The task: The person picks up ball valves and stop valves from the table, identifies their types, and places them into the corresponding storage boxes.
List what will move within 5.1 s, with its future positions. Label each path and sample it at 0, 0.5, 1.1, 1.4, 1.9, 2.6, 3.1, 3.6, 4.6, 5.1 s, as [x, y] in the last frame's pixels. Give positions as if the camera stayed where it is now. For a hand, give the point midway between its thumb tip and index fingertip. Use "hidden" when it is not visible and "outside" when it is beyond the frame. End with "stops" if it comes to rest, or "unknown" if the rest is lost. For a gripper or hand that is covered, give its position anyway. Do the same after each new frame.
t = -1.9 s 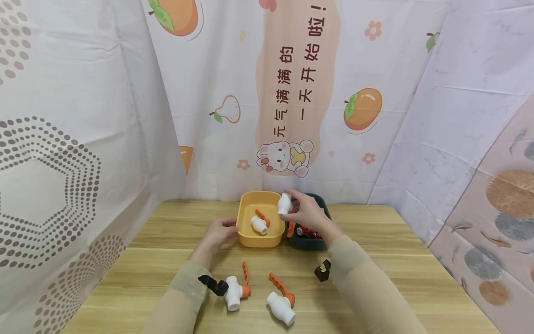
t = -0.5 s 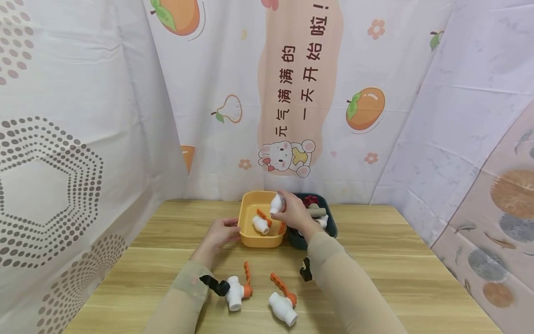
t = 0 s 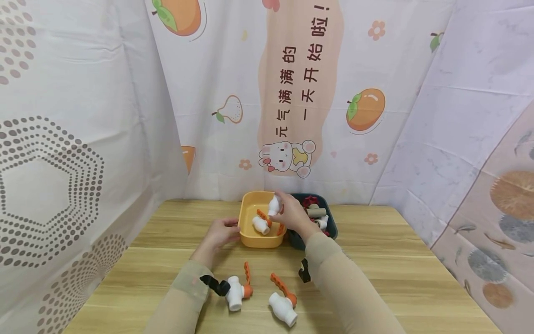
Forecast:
white ball valve with orange handle: [274, 207] [273, 220] stops
right hand: [270, 206] [271, 207] [271, 209] [271, 208] [274, 209] [274, 214] [277, 218] [279, 229] [281, 256] [282, 274]

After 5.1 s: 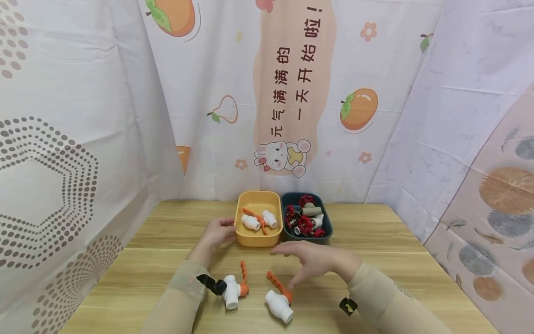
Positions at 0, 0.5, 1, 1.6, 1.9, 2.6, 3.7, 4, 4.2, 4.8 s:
white ball valve with orange handle: [279, 305] [279, 305] [279, 305] [279, 305] [279, 305] [280, 300] [283, 277] [288, 264] [293, 257] [297, 252]
right hand: [277, 271] [276, 287] [275, 300] [273, 309] [273, 314] [274, 308] [278, 283] [283, 270] [289, 263] [292, 257]

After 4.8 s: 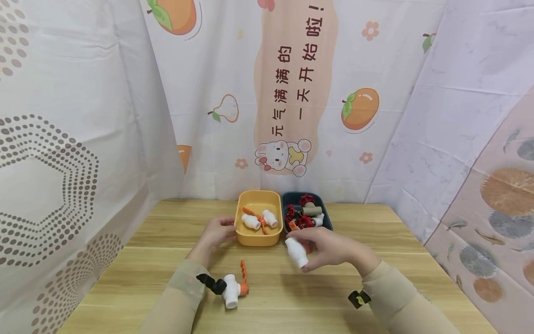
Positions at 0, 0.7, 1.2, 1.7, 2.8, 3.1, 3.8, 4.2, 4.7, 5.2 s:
white ball valve with orange handle: [297, 251] [291, 236] [285, 225] [277, 212] [270, 209] [269, 212] [262, 225] [259, 229] stops
right hand: [293, 256] [285, 240] [278, 229] [271, 215] [265, 210] [265, 214] [267, 216] [269, 216] [270, 215] [274, 214]

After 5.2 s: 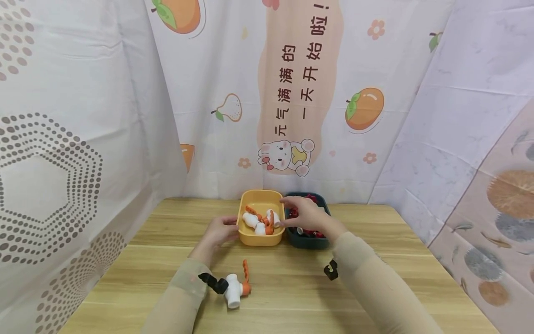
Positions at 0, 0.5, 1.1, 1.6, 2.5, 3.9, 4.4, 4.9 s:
right hand: [277, 214] [279, 219] [274, 232] [269, 243] [256, 260] [243, 287] stops

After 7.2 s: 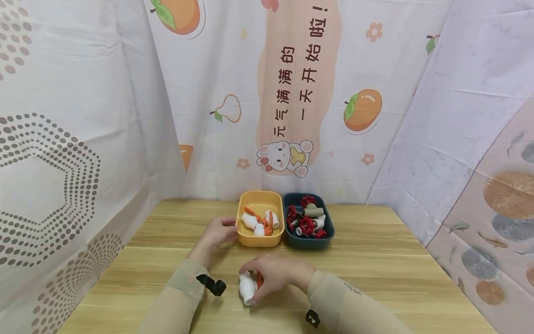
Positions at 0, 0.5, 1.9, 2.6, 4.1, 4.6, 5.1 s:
white ball valve with orange handle: [249, 289] [249, 288] [266, 259] [285, 240] [283, 217] [275, 211] [268, 209]
right hand: [242, 291] [242, 292] [259, 263] [279, 243] [277, 220] [270, 212] [261, 210]

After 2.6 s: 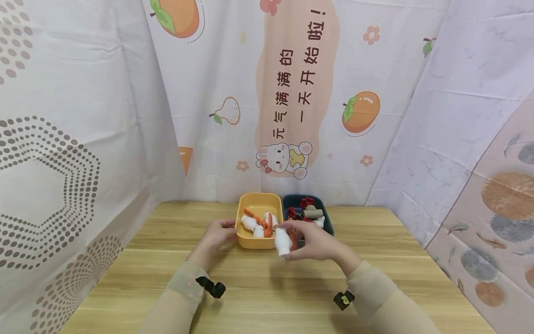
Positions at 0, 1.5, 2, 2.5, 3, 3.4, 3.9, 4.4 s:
white ball valve with orange handle: [285, 241] [282, 218] [274, 213] [267, 211] [263, 214] [255, 221] stops
right hand: [279, 244] [276, 221] [269, 213] [260, 211] [258, 215] [261, 215] [265, 216] unknown

